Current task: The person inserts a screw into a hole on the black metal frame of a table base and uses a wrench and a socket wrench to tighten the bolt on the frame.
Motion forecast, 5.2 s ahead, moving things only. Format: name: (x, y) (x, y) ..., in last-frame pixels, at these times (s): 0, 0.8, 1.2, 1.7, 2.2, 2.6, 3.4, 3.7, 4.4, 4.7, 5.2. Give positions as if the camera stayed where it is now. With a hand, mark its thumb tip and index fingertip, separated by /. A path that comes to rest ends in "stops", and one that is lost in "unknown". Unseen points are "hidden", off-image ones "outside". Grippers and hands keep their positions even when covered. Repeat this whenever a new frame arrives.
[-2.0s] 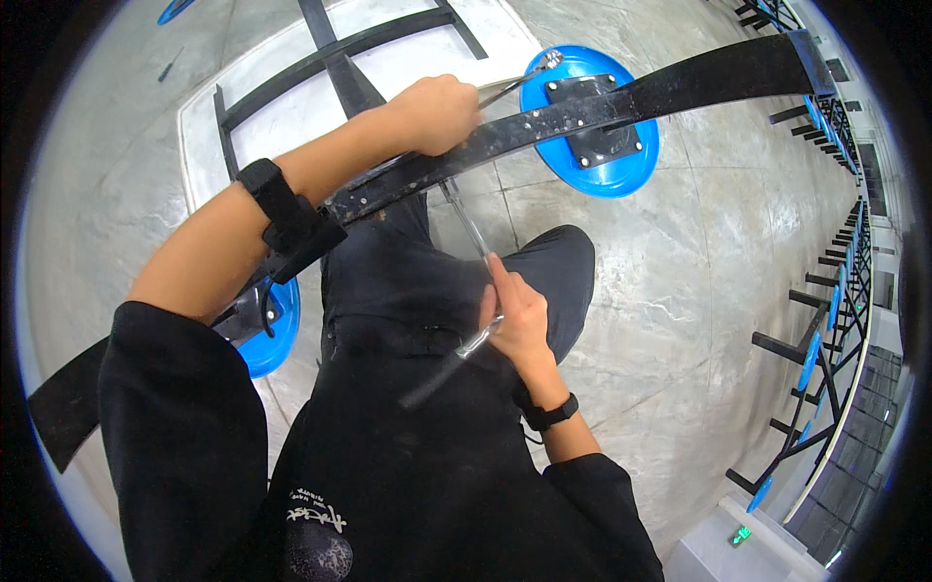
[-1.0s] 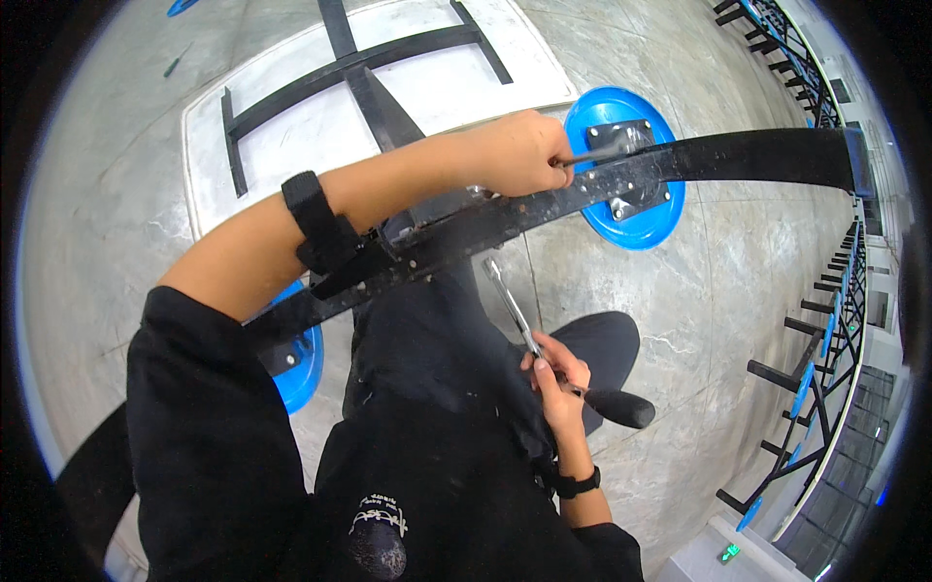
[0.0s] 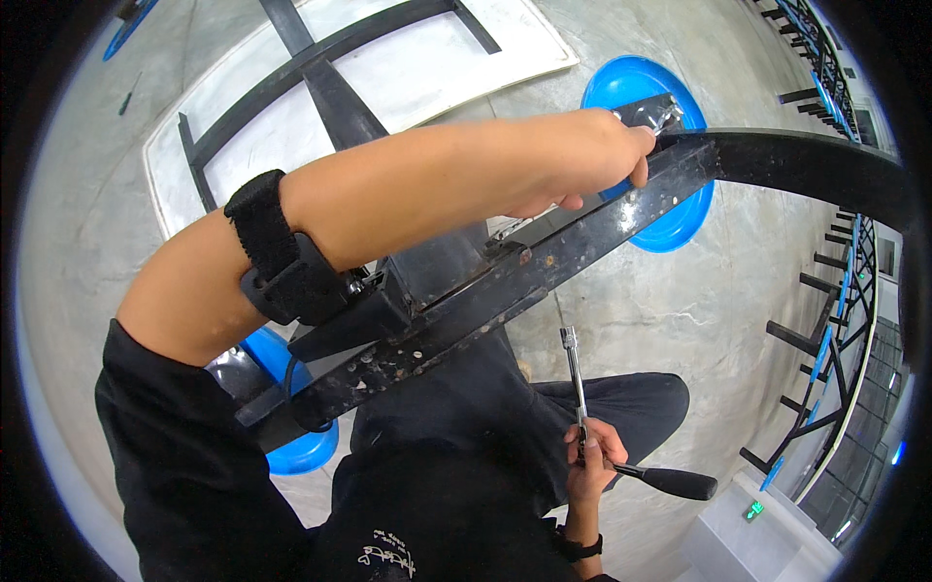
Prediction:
silver combination wrench: (590, 180) (584, 176) (593, 185) (573, 176) (589, 173) (612, 182) (606, 210) (591, 186) (602, 218) (642, 202) (640, 221)
ratchet socket wrench with black handle: (584, 441) (591, 435) (591, 426) (581, 430) (578, 425) (575, 426) (589, 426) (596, 423) (686, 231) (716, 205) (717, 186)
left hand: (645, 135)/(630, 190) (627, 131)/(610, 178) (651, 147)/(620, 193) (624, 134)/(611, 175) (647, 125)/(618, 183) (655, 147)/(614, 203) (665, 175)/(627, 223) (661, 161)/(624, 209) (646, 208)/(622, 238) (584, 154)/(579, 173) (489, 341)/(511, 220)
right hand: (589, 438)/(586, 420) (596, 432)/(589, 416) (593, 423)/(584, 411) (586, 424)/(578, 411) (586, 422)/(578, 409) (584, 420)/(573, 411) (592, 424)/(582, 413) (603, 424)/(593, 411) (703, 191)/(680, 166) (718, 170)/(696, 173) (720, 172)/(707, 180)

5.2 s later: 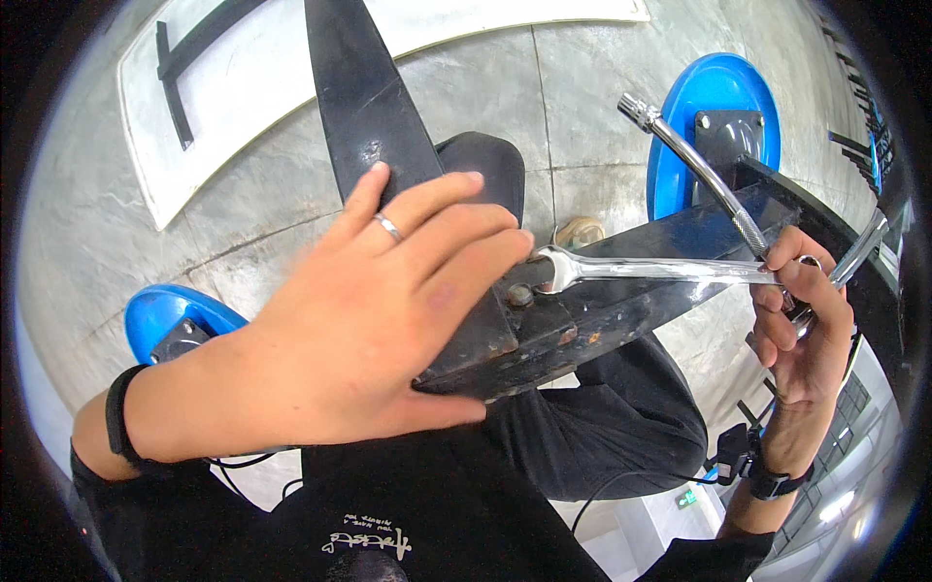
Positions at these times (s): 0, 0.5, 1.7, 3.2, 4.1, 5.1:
silver combination wrench: (677, 271) (676, 283) (673, 303) (656, 254) hidden (658, 255)
ratchet socket wrench with black handle: (782, 279) (782, 276) (788, 320) (541, 455) (527, 431) (531, 426)
left hand: (454, 389)/(515, 245) (457, 384)/(530, 278) (466, 368)/(518, 285) (699, 257)/(670, 271) unknown
right hand: (793, 267)/(773, 264) (790, 261)/(767, 261) (796, 313)/(782, 320) (534, 451)/(542, 422) (510, 428)/(530, 422) (522, 419)/(530, 406)

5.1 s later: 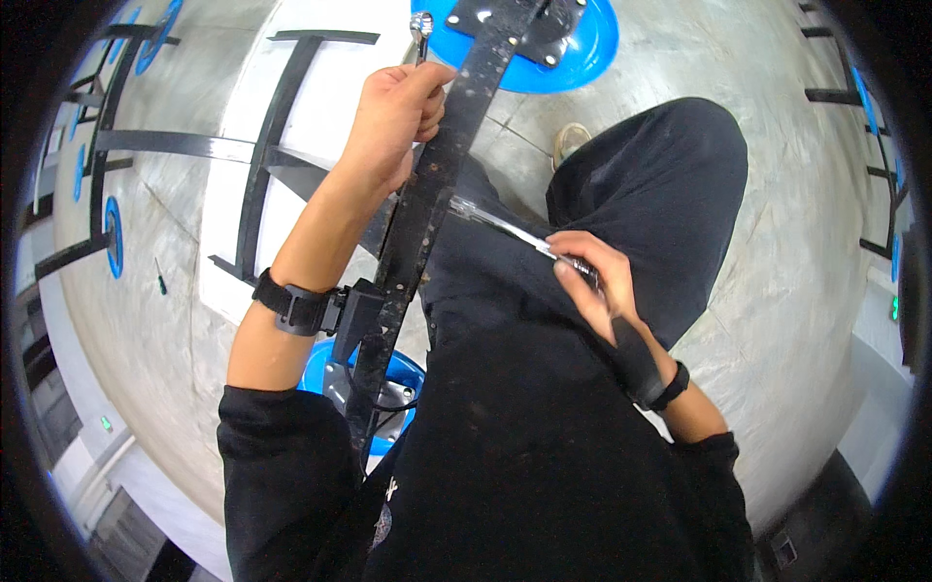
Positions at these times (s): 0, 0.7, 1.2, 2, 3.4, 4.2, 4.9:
silver combination wrench: (414, 99) (433, 101) (454, 124) (440, 103) (423, 107) stops
left hand: (448, 69)/(427, 100) (471, 67)/(470, 88) (499, 81)/(496, 106) (483, 78)/(465, 104) (459, 77)/(446, 103) (463, 82)/(451, 108) (457, 81)/(446, 110)
right hand: (562, 264)/(556, 248) (638, 358)/(644, 359) (662, 321)/(659, 348) (693, 179)/(694, 231) (677, 203)/(673, 259) (677, 170)/(676, 218) (621, 122)/(621, 132)

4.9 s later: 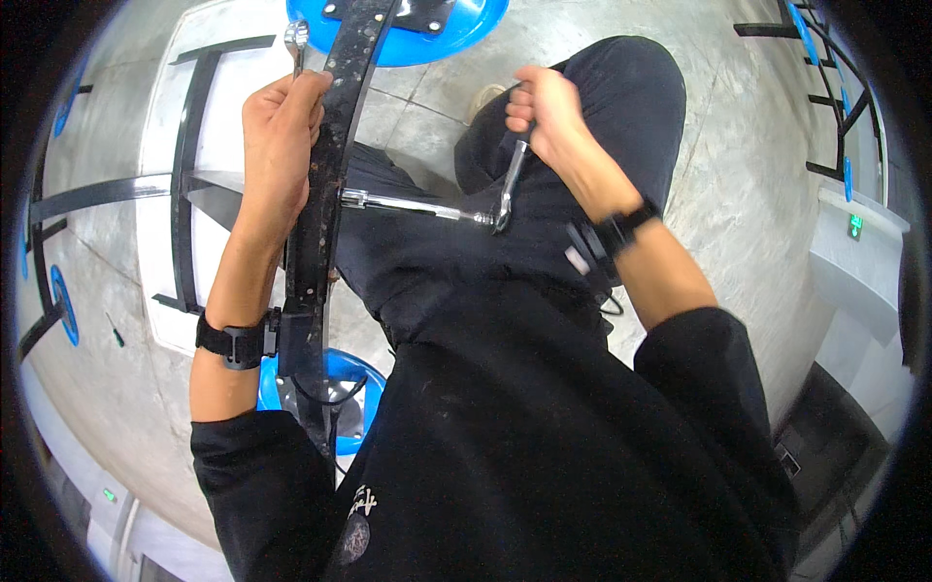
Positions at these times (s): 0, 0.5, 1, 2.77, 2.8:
right hand: (519, 76)/(519, 86) (533, 61)/(535, 75) (584, 147)/(586, 203) (570, 92)/(578, 135) (568, 92)/(575, 133)

